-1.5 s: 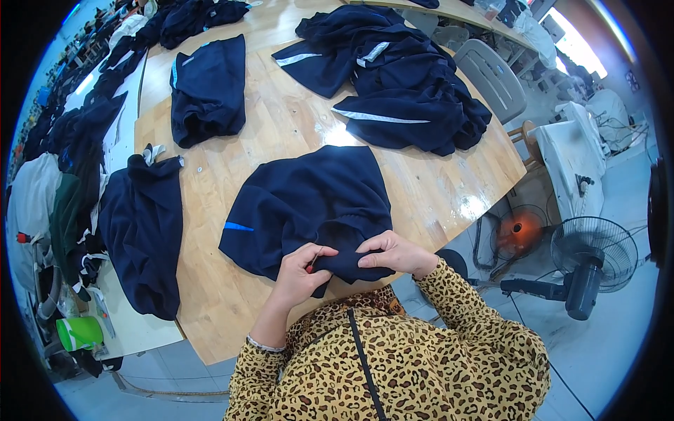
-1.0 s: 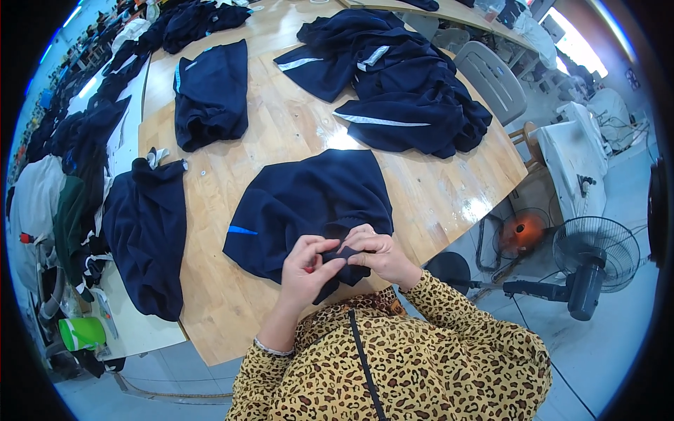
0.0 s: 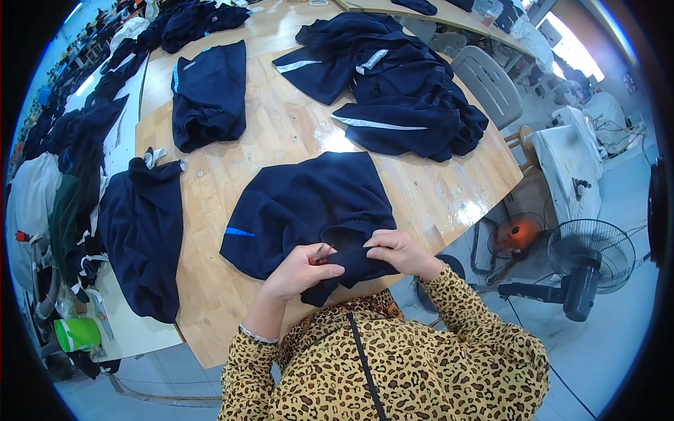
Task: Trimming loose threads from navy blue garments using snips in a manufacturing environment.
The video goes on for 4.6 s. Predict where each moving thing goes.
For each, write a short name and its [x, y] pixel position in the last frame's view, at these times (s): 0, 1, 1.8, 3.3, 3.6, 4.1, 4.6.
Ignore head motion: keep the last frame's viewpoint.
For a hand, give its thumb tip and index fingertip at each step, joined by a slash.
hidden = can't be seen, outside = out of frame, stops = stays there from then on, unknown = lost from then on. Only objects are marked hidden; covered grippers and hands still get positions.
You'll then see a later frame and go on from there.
metal thread snips: [319, 256] [297, 275] [274, 282] [312, 264] [301, 269] [306, 259] [319, 254]
left hand: [341, 265]/[341, 261] [304, 274]/[299, 272] [268, 269]/[270, 268] [313, 265]/[308, 257] [322, 255]/[319, 245] [324, 247]/[320, 243] [329, 266]/[313, 245]
right hand: [368, 252]/[367, 251] [397, 228]/[408, 219] [397, 218]/[410, 209] [346, 235]/[337, 240] [340, 238]/[335, 240] [341, 241]/[342, 240] [343, 238]/[342, 240]

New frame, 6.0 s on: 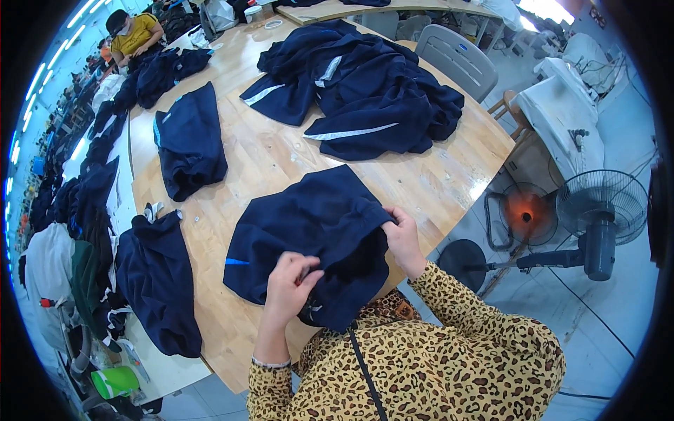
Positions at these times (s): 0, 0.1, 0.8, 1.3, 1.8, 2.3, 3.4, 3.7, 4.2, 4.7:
navy shorts with blue stripe: [314, 237] [311, 230] [308, 256] [307, 257] [306, 254] [307, 249] [313, 238] [312, 239] [318, 238] [308, 241]
metal thread snips: [304, 273] [323, 259] [236, 284] [236, 284] [241, 278] [218, 291] [297, 288] [292, 309] [291, 291] hidden
left hand: [326, 278]/[323, 265] [329, 266]/[322, 250] [249, 274]/[248, 272] [250, 273]/[249, 271] [250, 268]/[251, 264] [220, 276]/[230, 268] [296, 281]/[294, 276] [279, 298]/[284, 295] [306, 281]/[293, 279] [291, 269]/[291, 268]
right hand: [377, 215]/[375, 210] [374, 210]/[371, 206] [383, 208]/[376, 216] [382, 206]/[377, 213] [380, 266]/[381, 254] [411, 198]/[397, 199] [410, 197]/[397, 192] [396, 211]/[390, 206] [412, 215]/[395, 211] [362, 278]/[362, 262]

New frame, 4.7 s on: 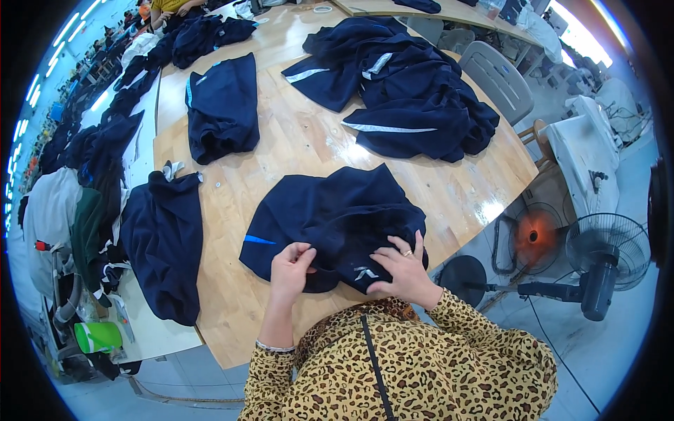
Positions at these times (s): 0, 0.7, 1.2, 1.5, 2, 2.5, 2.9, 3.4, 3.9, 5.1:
navy shorts with blue stripe: [333, 226] [330, 230] [330, 231] [335, 233] [331, 161] [381, 197] [366, 213] [370, 211] [297, 26] [241, 99]
metal thread snips: hidden hidden [262, 285] [246, 253] [112, 162] [221, 130] [278, 255] [223, 308] [236, 307] hidden
navy garment with white stripe: [415, 128] [415, 128] [415, 128] [415, 128] [415, 128] [415, 128] [415, 128] [415, 128] [415, 128] [404, 149]
right hand: [379, 272]/[382, 256] [394, 256]/[400, 254] [391, 262]/[397, 250] [397, 248]/[399, 230] [524, 65]/[514, 32] [462, 105]/[446, 96] [424, 206]/[411, 174] [417, 185]/[420, 169] unknown

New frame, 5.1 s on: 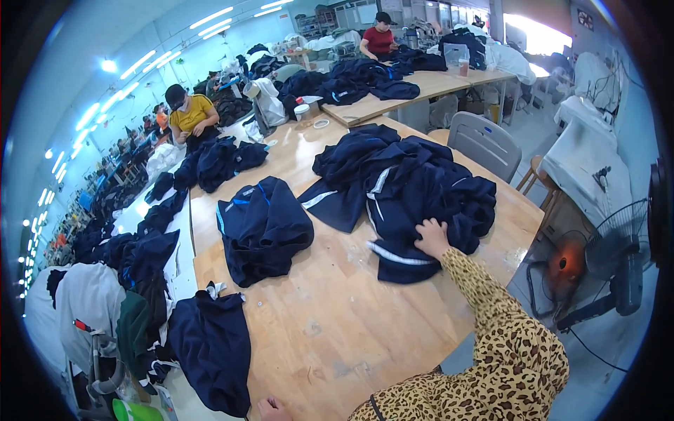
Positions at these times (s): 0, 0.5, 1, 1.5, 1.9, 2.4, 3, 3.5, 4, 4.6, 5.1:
navy garment with white stripe: [416, 247] [443, 258] [447, 296] stops
navy garment with white stripe: [342, 200] [342, 200] [342, 200] [363, 193] [434, 195] [451, 227] [437, 224] stops
navy shorts with blue stripe: [353, 147] [353, 147] [353, 147] [363, 154] [381, 167] [392, 217] [392, 192] [295, 274] [343, 328] [349, 329] [350, 324]
left hand: [273, 397]/[271, 403] [279, 396]/[276, 402] [264, 386]/[262, 392] [257, 373]/[256, 379] [265, 370]/[264, 376] [273, 390]/[272, 397] [276, 394]/[276, 399] [247, 400]/[249, 398] [244, 393]/[241, 388] [276, 379]/[267, 371] [286, 370]/[273, 357]
right hand: [418, 243]/[419, 232] [419, 235]/[426, 218] [352, 199]/[343, 167] [379, 179]/[380, 169] [443, 147]/[447, 137] [451, 208]/[445, 196] [391, 109]/[381, 100] [276, 139]/[279, 134] [358, 337]/[349, 320] [371, 345]/[366, 326] [375, 342]/[375, 321]

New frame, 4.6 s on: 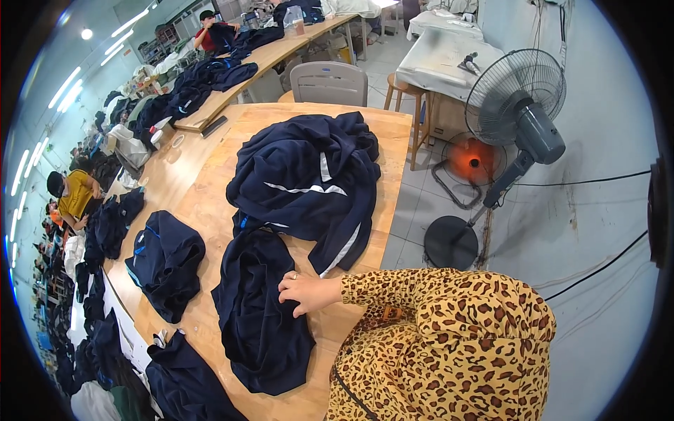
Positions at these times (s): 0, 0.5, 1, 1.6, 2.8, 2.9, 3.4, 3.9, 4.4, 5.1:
metal thread snips: hidden hidden hidden [244, 372] [277, 360] [277, 362] [276, 369] [272, 365] [268, 361] [273, 355]
left hand: [229, 388]/[219, 384] [229, 375]/[213, 369] [242, 343]/[240, 344] [246, 363]/[243, 363] [274, 350]/[277, 351] [283, 342]/[284, 342] [278, 357]/[284, 355] [300, 352]/[300, 350] [278, 363]/[261, 361] [280, 358]/[267, 359]
right hand: [297, 315]/[283, 301] [301, 310]/[288, 292] [307, 300]/[304, 295] [292, 315]/[286, 311] [270, 338]/[272, 345] [275, 333]/[277, 341] [282, 334]/[273, 332] [276, 348]/[271, 345] [275, 338]/[274, 339] [277, 344]/[273, 343]

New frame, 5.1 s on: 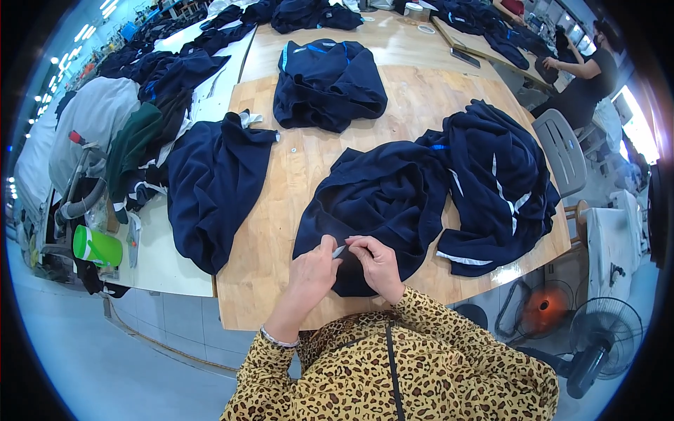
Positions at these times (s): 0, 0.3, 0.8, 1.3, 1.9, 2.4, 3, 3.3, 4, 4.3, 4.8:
metal thread snips: [337, 252] [291, 238] [316, 244] hidden hidden [332, 262] [363, 266] [372, 274] [333, 247] [335, 255] [338, 271]
left hand: [338, 259]/[329, 248] [303, 241]/[291, 229] [329, 244]/[331, 241] [345, 242]/[342, 245] [350, 243]/[348, 244] [352, 253]/[351, 250] [357, 263]/[355, 254] [354, 264]/[354, 262] [353, 254]/[353, 256] [364, 257]/[363, 253] [356, 266]/[354, 272]
right hand: [353, 249]/[352, 245] [333, 308]/[330, 304] [347, 240]/[336, 219] [365, 247]/[351, 233] [371, 250]/[357, 236] [379, 252]/[368, 235] [372, 255]/[367, 237] [377, 254]/[364, 239] stops

